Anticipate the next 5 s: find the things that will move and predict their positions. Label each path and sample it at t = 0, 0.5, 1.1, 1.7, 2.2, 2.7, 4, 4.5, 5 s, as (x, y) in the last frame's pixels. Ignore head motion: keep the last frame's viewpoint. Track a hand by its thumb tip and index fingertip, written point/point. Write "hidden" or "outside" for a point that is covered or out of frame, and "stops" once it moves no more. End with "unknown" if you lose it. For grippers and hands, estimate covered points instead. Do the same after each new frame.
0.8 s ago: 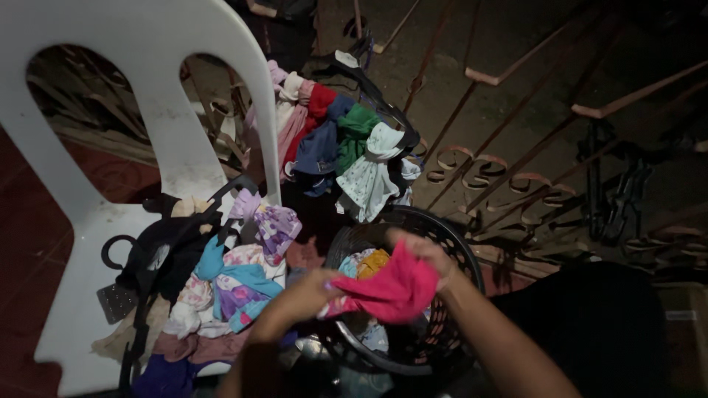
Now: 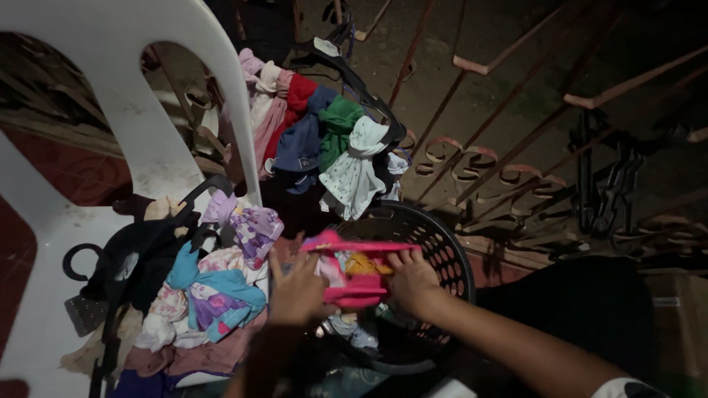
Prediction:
bright pink underwear: (354, 276) (360, 287) (346, 278) (364, 273) (366, 292) (357, 255) (308, 262) (252, 247) (236, 248)
black hanger with pastel underwear tied on: (186, 285) (186, 285) (186, 285) (186, 285) (186, 285) (186, 285) (186, 285) (186, 285) (179, 300)
left hand: (336, 314)/(328, 289) (295, 240)/(305, 254) (281, 233)/(295, 244) (348, 272)/(346, 245) (334, 286)/(346, 241) (354, 335)/(376, 295) (329, 283)/(264, 230) (288, 263)/(253, 257) (254, 258)/(250, 247)
right hand: (396, 290)/(395, 279) (414, 261)/(403, 275) (392, 292)/(384, 290) (384, 248)/(368, 248) (384, 237)/(351, 278) (359, 196)/(351, 181) (299, 266)/(290, 276) (218, 224)/(204, 222) (202, 223)/(214, 221)

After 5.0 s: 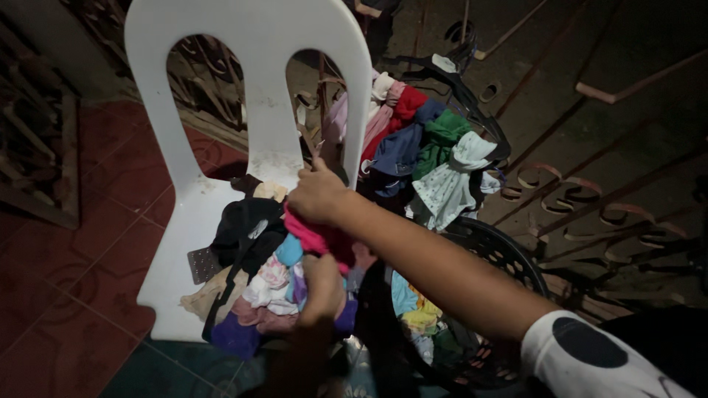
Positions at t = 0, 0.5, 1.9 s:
bright pink underwear: (317, 235) (312, 235) (376, 215)
black hanger with pastel underwear tied on: (269, 272) (273, 272) (311, 255)
left hand: (329, 248)/(326, 238) (336, 253)/(339, 247) (353, 240)/(344, 227)
right hand: (298, 207)/(306, 208) (314, 217)/(322, 218) (373, 226)/(381, 214)

